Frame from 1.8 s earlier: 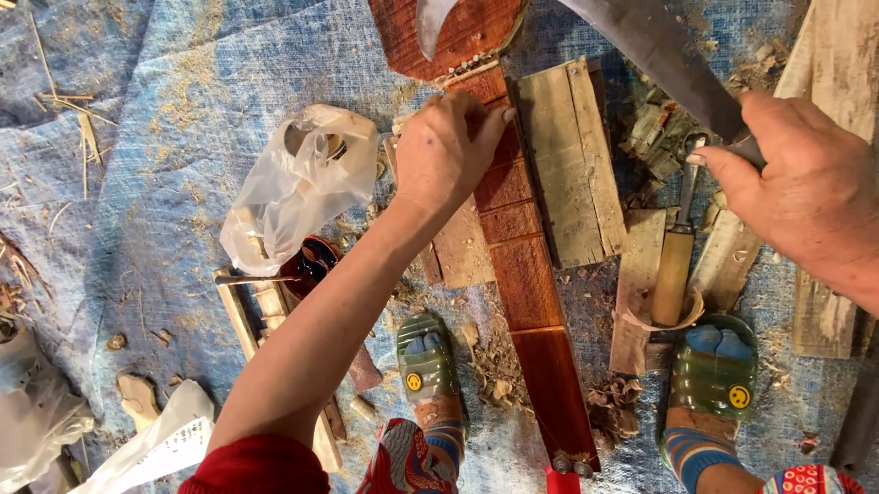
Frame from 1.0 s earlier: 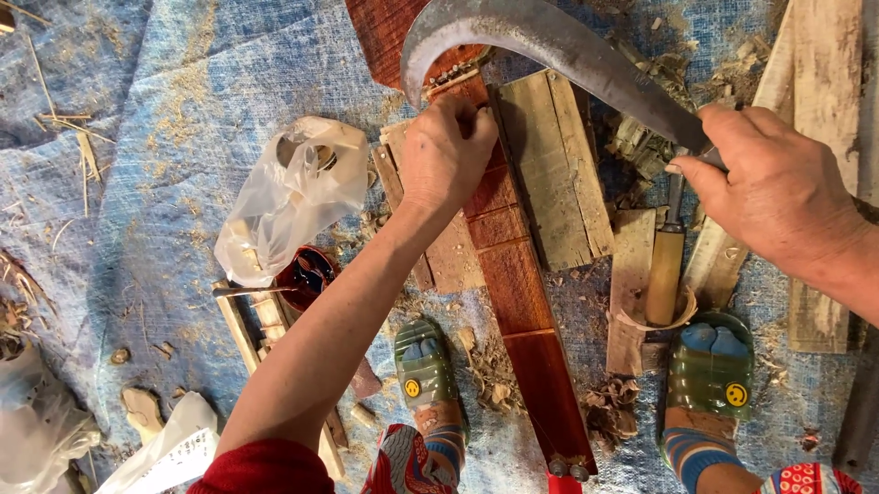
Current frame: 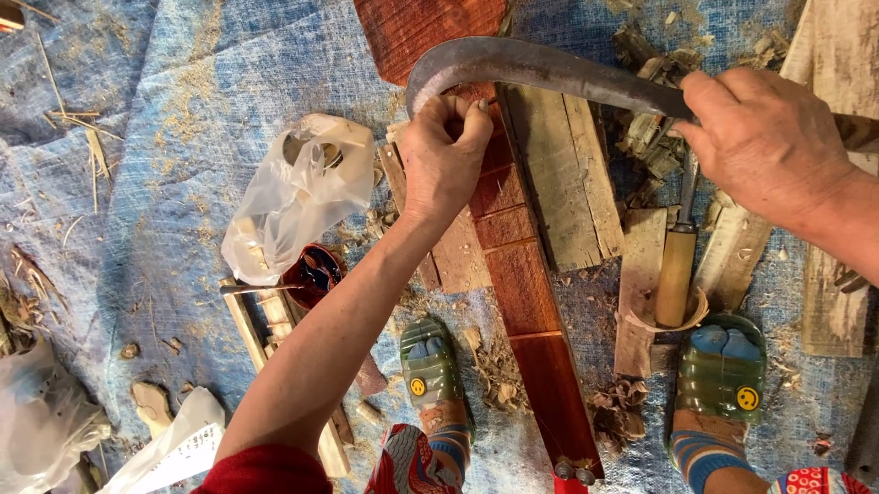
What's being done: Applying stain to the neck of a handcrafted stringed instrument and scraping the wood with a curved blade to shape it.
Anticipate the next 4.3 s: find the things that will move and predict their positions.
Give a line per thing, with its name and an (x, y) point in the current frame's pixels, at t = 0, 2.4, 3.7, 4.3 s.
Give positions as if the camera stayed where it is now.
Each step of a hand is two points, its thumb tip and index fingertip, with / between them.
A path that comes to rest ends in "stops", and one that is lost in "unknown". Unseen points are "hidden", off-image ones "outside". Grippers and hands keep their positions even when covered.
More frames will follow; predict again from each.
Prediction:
curved sickle with wooden handle: (584, 78) hidden (734, 322) (734, 322)
left hand: (475, 112)/(471, 131) outside (519, 430)/(534, 383) (534, 434)/(541, 426)
right hand: (686, 140)/(689, 91) (760, 260)/(762, 210) (616, 475)/(615, 456) (630, 464)/(626, 419)

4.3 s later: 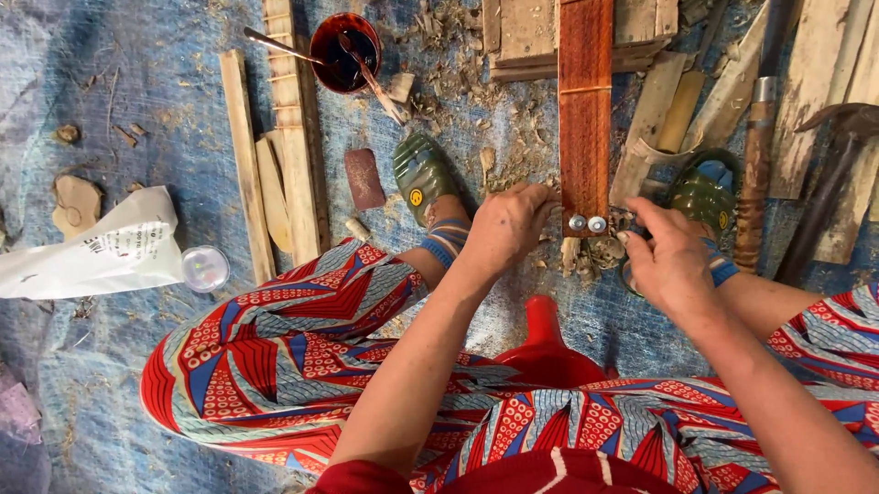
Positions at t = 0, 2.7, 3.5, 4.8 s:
curved sickle with wooden handle: (771, 55) (664, 235) (649, 322) (622, 311)
left hand: (554, 204)/(560, 200) (544, 227)/(543, 244) (565, 211)/(557, 215) (561, 222)/(559, 223)
right hand: (632, 234)/(634, 201) (702, 463)/(712, 399) (720, 470)/(726, 395) (722, 443)/(714, 366)

